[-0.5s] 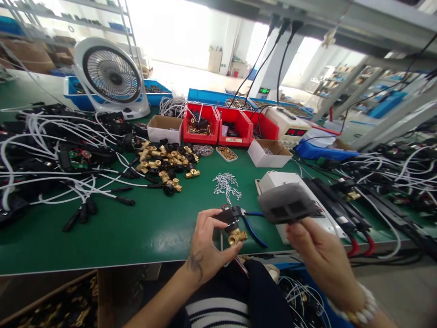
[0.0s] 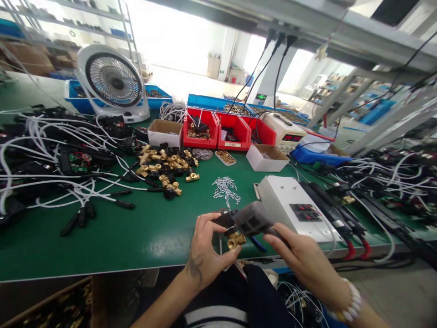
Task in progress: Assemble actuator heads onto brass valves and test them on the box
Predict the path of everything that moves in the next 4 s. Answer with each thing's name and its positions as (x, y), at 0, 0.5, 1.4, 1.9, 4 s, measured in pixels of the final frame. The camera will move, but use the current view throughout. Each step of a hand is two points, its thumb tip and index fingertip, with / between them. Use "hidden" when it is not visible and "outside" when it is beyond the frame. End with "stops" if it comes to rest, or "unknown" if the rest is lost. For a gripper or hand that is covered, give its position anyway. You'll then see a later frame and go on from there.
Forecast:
dark gray hammer: (253, 219) (283, 208) (276, 203) (244, 222) hidden
right hand: (266, 233)/(275, 249) (276, 223)/(273, 238) (273, 218)/(277, 239) (256, 226)/(265, 243) unknown

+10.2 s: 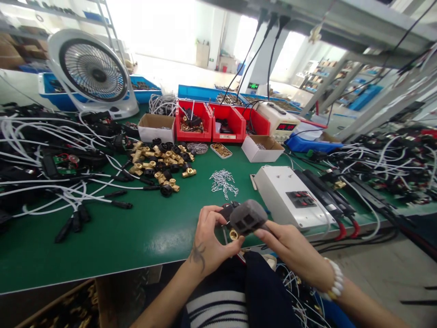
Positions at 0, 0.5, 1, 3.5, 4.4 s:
dark gray hammer: (248, 217) (282, 200) (245, 214) (273, 134) (264, 142)
black actuator head with brass valve and white cable: (229, 222) (234, 222) (227, 222) (237, 220) (254, 225)
left hand: (237, 235)/(227, 225) (237, 235)/(226, 224) (237, 234)/(224, 218) (238, 238)/(227, 217) (262, 248)/(251, 227)
right hand: (259, 225)/(266, 242) (265, 216)/(271, 237) (257, 220)/(267, 238) (291, 127)/(286, 136) (260, 223)/(250, 195)

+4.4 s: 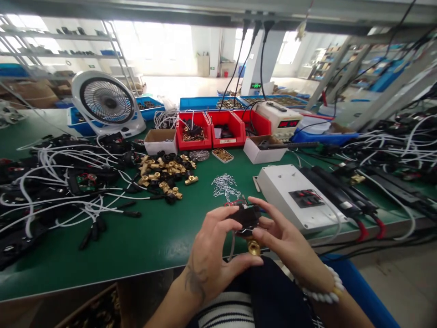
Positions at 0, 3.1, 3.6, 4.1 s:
black actuator head with brass valve and white cable: (248, 228) hidden hidden (215, 212)
right hand: (251, 226)/(245, 198) (276, 169)/(278, 175) (275, 168)/(277, 175) (277, 166)/(281, 176)

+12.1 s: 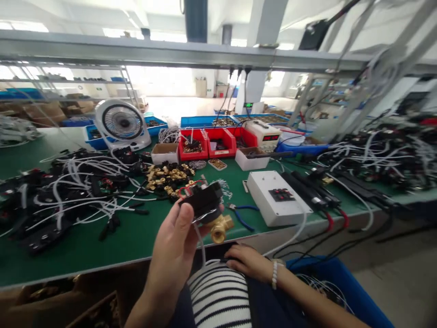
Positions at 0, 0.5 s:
right hand: (225, 264)/(221, 261) (240, 255)/(235, 255)

